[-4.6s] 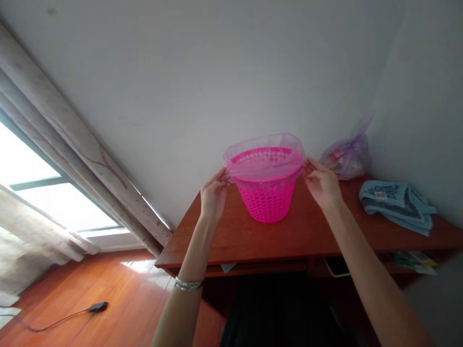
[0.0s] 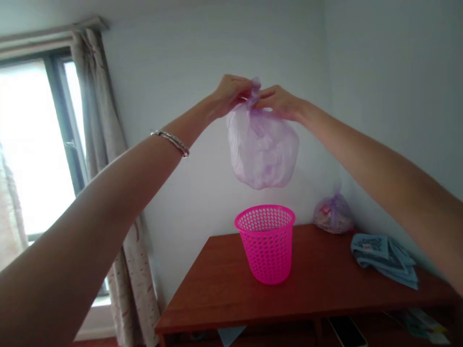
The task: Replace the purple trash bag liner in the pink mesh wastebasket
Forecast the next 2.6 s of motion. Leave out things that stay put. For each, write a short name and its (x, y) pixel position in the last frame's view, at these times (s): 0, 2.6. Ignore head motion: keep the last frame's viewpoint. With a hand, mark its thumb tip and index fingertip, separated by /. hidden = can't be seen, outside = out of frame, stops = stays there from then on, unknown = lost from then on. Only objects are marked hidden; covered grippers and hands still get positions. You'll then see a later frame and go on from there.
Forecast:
empty purple trash bag: (262, 143) (281, 297)
left hand: (251, 81)/(254, 95) (258, 300)/(263, 297)
right hand: (248, 112)/(246, 110) (313, 304)/(298, 280)

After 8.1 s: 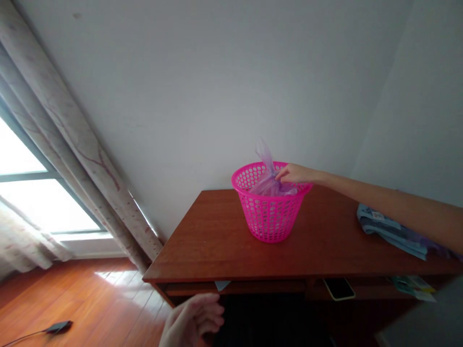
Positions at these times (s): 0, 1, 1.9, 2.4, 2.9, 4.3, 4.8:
left hand: (206, 298)/(215, 300) (256, 170)/(256, 174) (266, 165)/(263, 167) (259, 168)/(260, 148) (233, 146)/(229, 131) (236, 169)/(237, 173) (246, 182)/(247, 184)
right hand: (282, 183)/(277, 187) (285, 172)/(283, 174) (286, 170)/(284, 171) (291, 168)/(284, 163) (308, 180)/(295, 174) (315, 175)/(313, 162) unknown

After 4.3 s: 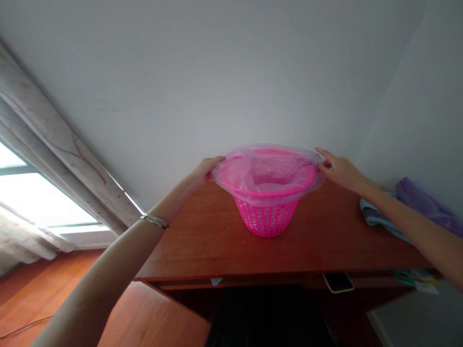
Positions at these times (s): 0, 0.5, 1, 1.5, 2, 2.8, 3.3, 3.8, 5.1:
purple bag with trash inside: (268, 176) (267, 181) (269, 191) (271, 194) stops
left hand: (228, 160)/(228, 163) (239, 174)/(241, 176) (233, 207)/(232, 205) (231, 217)/(232, 212) (218, 222)/(221, 219) (231, 237)/(233, 230) unknown

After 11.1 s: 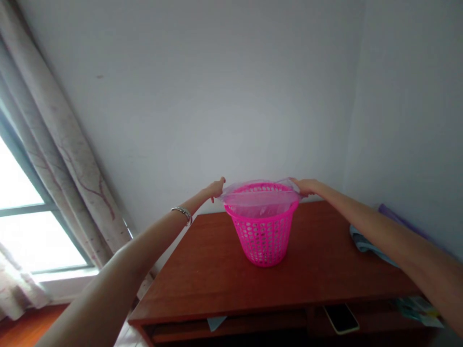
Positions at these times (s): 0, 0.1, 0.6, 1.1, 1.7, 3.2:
purple bag with trash inside: (262, 202) (262, 201) (262, 202) (261, 199) (261, 190) (262, 193)
left hand: (219, 193)/(225, 182) (219, 193)/(227, 186) (226, 197)/(232, 188) (218, 187)/(227, 175) (190, 160)/(200, 159) (231, 169)/(235, 162)
right hand: (301, 197)/(290, 179) (303, 196)/(292, 179) (298, 200)/(290, 181) (300, 191)/(289, 176) (321, 156)/(324, 161) (283, 167)/(278, 160)

